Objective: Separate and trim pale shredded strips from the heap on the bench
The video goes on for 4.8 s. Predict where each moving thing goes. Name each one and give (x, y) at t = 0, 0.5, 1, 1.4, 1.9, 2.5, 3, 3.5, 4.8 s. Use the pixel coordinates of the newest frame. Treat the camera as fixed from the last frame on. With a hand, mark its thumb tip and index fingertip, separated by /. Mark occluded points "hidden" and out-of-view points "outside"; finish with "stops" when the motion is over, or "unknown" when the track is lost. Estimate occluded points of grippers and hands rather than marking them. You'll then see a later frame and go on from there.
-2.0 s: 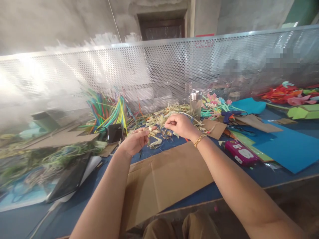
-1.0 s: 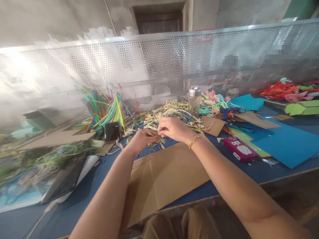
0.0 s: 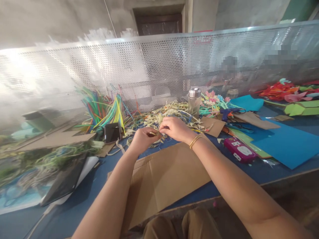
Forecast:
small bunch of pale shredded strips: (158, 134) (156, 130) (155, 130) (157, 133) (154, 127) (158, 128) (161, 136) (159, 141) (165, 143)
left hand: (162, 137)/(161, 136) (159, 131)/(157, 129) (158, 130)/(156, 131) (161, 136)/(161, 136) (156, 127)/(153, 127) (160, 128)/(158, 129) (160, 140)/(164, 136) (156, 139)/(154, 141) (163, 145)/(163, 142)
right hand: (161, 131)/(161, 133) (162, 129)/(164, 131) (160, 131)/(161, 133) (160, 131)/(161, 132) (160, 128)/(157, 127) (162, 128)/(162, 129) (164, 134)/(165, 134) (162, 140)/(162, 139) (168, 139)/(168, 140)

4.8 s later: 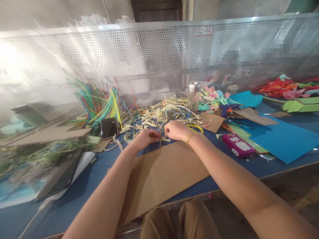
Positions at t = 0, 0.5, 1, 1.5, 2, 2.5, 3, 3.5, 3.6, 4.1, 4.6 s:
right hand: (166, 135)/(166, 136) (162, 135)/(162, 139) (164, 137)/(162, 138) (164, 140)/(163, 142) (164, 137)/(162, 137) (165, 136)/(162, 136) (164, 138)/(160, 135) (164, 138)/(161, 135) (165, 138)/(161, 135) (165, 137)/(161, 136) (166, 136)/(163, 137)

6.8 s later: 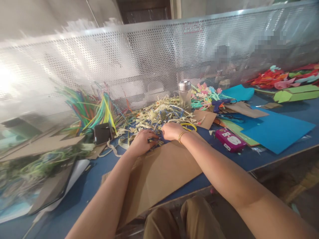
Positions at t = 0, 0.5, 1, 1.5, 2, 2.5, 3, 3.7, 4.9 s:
left hand: (158, 142)/(159, 140) (159, 139)/(158, 138) (156, 139)/(158, 141) (158, 140)/(158, 140) (157, 139)/(156, 139) (157, 139)/(155, 138) (157, 140)/(152, 135) (155, 140)/(156, 139) (157, 140)/(155, 139)
right hand: (166, 136)/(164, 135) (165, 137)/(164, 135) (165, 138)/(165, 137) (160, 139)/(162, 139) (168, 136)/(170, 134) (156, 139)/(158, 138) (159, 138)/(159, 139) stops

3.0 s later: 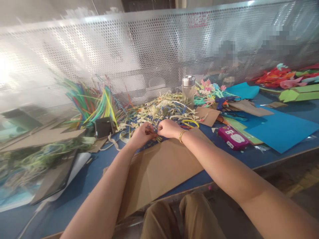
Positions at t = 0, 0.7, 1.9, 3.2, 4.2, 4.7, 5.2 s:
left hand: (158, 136)/(153, 130) (156, 135)/(157, 134) (158, 136)/(156, 135) (153, 138)/(152, 138) (156, 142)/(157, 137) stops
right hand: (160, 134)/(160, 135) (161, 134)/(162, 135) (161, 135)/(162, 136) (164, 138)/(164, 137) (163, 130)/(166, 131) (161, 130)/(164, 131) (158, 139)/(164, 138)

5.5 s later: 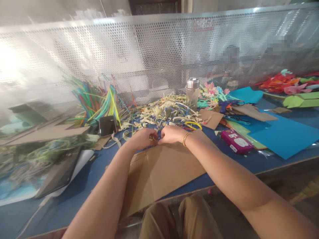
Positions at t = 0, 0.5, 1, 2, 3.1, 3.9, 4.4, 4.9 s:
small bunch of pale shredded strips: (156, 139) (156, 138) (153, 127) (152, 125) (151, 127) (156, 130) (156, 131) (156, 133)
left hand: (156, 143)/(158, 141) (156, 143)/(157, 140) (158, 132)/(155, 123) (156, 123)/(154, 122) (154, 124)/(151, 123) (157, 129)/(154, 127) (157, 129)/(155, 128) (154, 131)/(157, 132)
right hand: (159, 144)/(164, 142) (160, 143)/(161, 142) (159, 128)/(159, 130) (159, 122)/(160, 125) (169, 108)/(171, 112) (157, 127)/(161, 128) (158, 128)/(160, 129) (159, 130)/(160, 131)

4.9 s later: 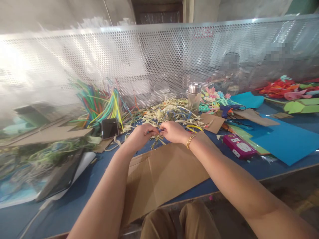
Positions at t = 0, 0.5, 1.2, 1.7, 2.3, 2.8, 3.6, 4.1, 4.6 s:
small bunch of pale shredded strips: (158, 137) (159, 135) (158, 134) (158, 135) (145, 127) (139, 130) (149, 133) stops
left hand: (156, 134)/(159, 136) (159, 134)/(158, 128) (158, 134)/(156, 133) (160, 136)/(159, 134) (147, 124)/(144, 125) (143, 124)/(141, 125) (151, 129)/(149, 129) stops
right hand: (161, 133)/(162, 135) (162, 131)/(163, 132) (161, 129)/(163, 130) (161, 129)/(163, 132) (169, 115)/(170, 118) (176, 114)/(176, 117) (172, 118)/(171, 115) (184, 124)/(182, 109) (171, 109)/(165, 95)

